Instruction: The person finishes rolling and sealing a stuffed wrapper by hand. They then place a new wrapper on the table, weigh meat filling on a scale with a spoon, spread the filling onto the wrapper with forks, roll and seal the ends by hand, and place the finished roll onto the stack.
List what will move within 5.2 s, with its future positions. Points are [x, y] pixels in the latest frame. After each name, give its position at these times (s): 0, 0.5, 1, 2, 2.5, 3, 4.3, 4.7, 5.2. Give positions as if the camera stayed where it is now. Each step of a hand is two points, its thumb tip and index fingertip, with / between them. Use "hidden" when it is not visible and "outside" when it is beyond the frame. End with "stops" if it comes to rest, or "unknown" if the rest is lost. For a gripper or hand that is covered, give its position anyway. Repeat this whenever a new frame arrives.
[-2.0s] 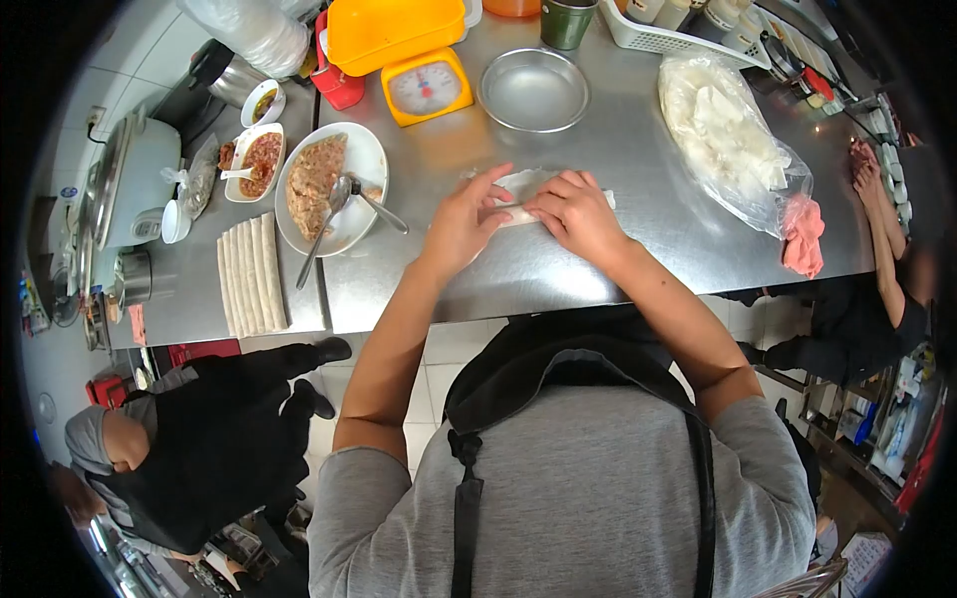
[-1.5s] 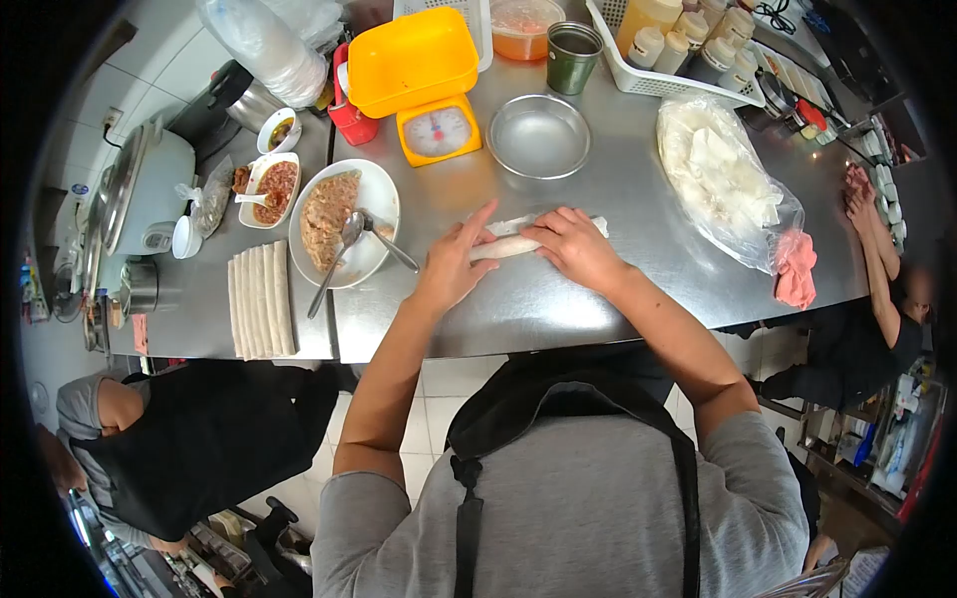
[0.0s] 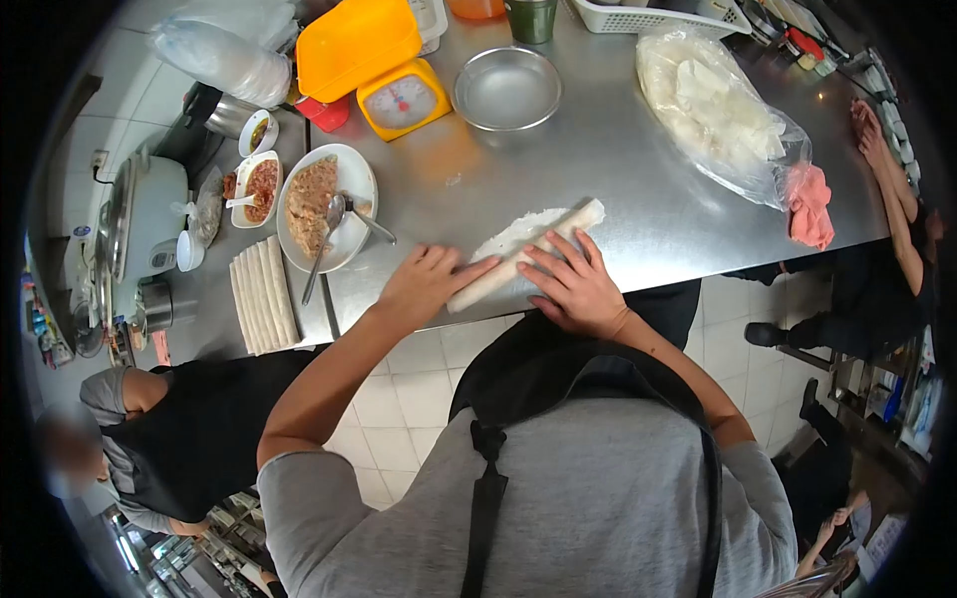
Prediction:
white stuffed spring roll: [525, 257] [524, 255] [524, 258] [525, 261] [510, 231] [483, 262] [484, 289] [475, 288] [471, 296]
left hand: [454, 281]/[497, 259] [478, 267]/[521, 243] [459, 256]/[507, 232] [448, 263]/[465, 230] [478, 269]/[457, 220] [365, 283]/[309, 206] [462, 326]/[463, 304] [454, 351]/[464, 331] [459, 324]/[457, 316]
right hand: [540, 303]/[521, 266] [539, 302]/[520, 267] [539, 302]/[522, 264] [536, 305]/[517, 266] [498, 264]/[480, 215] [454, 280]/[465, 259] [434, 313]/[459, 288] stops

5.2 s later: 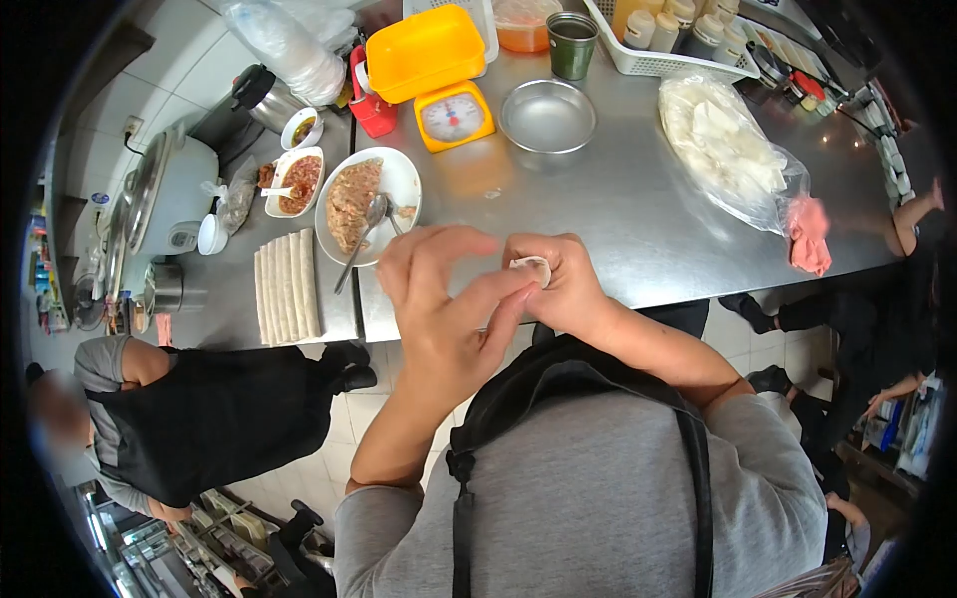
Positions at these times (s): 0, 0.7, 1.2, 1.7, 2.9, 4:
white stuffed spring roll: [531, 274] [552, 272] [572, 291] [574, 338] [579, 297] [628, 268]
left hand: [520, 295]/[527, 280] [533, 287]/[534, 276] [546, 312]/[554, 296] [557, 338]/[576, 332] [538, 307]/[576, 299] [591, 315]/[610, 253]
right hand: [493, 286]/[516, 275] [510, 281]/[527, 275] [517, 301]/[543, 298] [523, 380]/[524, 347] [525, 323]/[527, 307] [628, 242]/[638, 253]

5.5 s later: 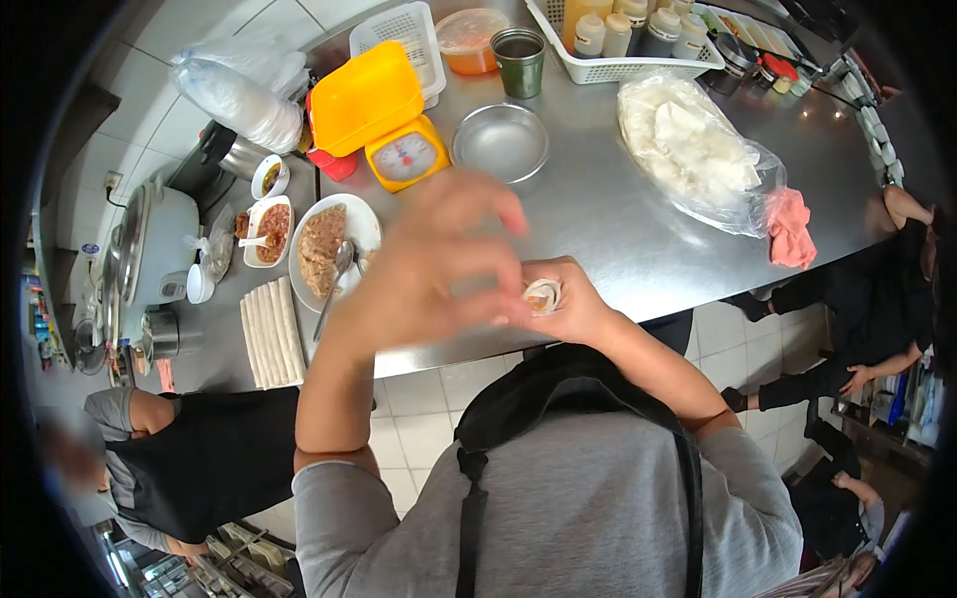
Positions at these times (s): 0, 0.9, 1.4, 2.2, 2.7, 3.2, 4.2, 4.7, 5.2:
white stuffed spring roll: [541, 296] [542, 290] [519, 321] [530, 309] [527, 301] [532, 314] [520, 340] [506, 351] [520, 334]
left hand: [499, 297]/[508, 265] [514, 343]/[529, 318] [484, 341]/[494, 329] [485, 345]/[503, 338] [503, 344]/[527, 321] [513, 335]/[503, 323] [499, 346]/[493, 344] [485, 353]/[491, 352] [473, 358]/[492, 356]
right hand: [492, 321]/[513, 304] [486, 316]/[514, 303] [474, 342]/[492, 322] [479, 326]/[509, 314] [489, 310]/[512, 321] [501, 324]/[510, 322] [472, 353]/[478, 341] [468, 366]/[469, 349] [478, 358]/[490, 342]

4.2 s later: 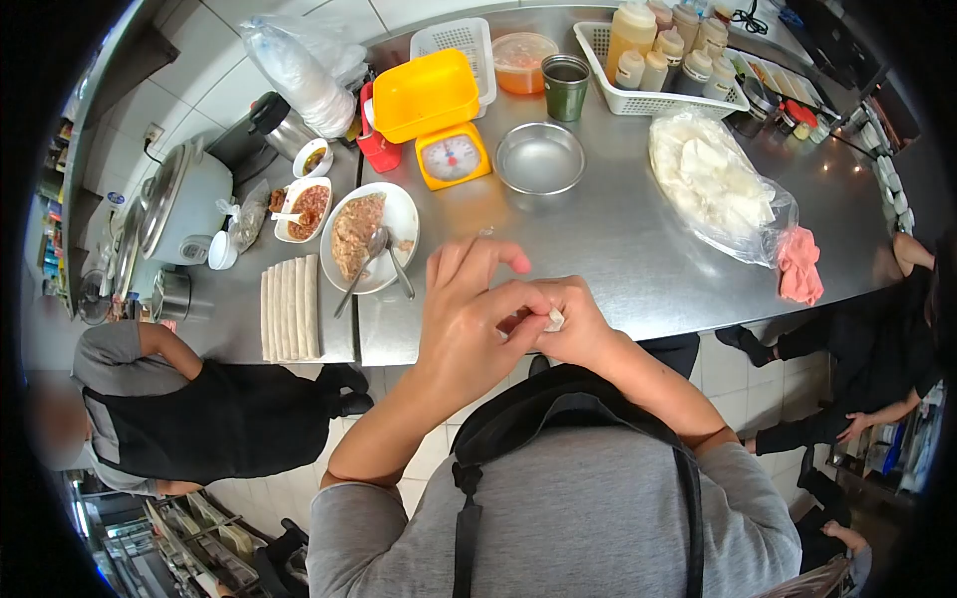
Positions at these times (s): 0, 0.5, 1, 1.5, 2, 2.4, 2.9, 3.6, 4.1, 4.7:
white stuffed spring roll: [552, 318] [537, 328] [551, 315] [558, 308] [577, 297] [516, 299] [511, 304] [245, 315] [262, 319] [262, 315]
left hand: [533, 320]/[530, 313] [520, 323]/[529, 318] [507, 329]/[526, 326] [513, 315]/[543, 312] [574, 329]/[563, 269] [514, 315]/[519, 280] [508, 325]/[511, 289] [252, 311]/[247, 304] [255, 331]/[252, 320] [263, 342]/[261, 325]
right hand: [502, 331]/[510, 319] [496, 344]/[499, 328] [505, 338]/[518, 325] [521, 329]/[528, 320] [563, 251]/[572, 266] [555, 306]/[555, 284] [556, 307]/[547, 290] [637, 266]/[633, 250] [726, 266]/[724, 256] [723, 279]/[719, 269]

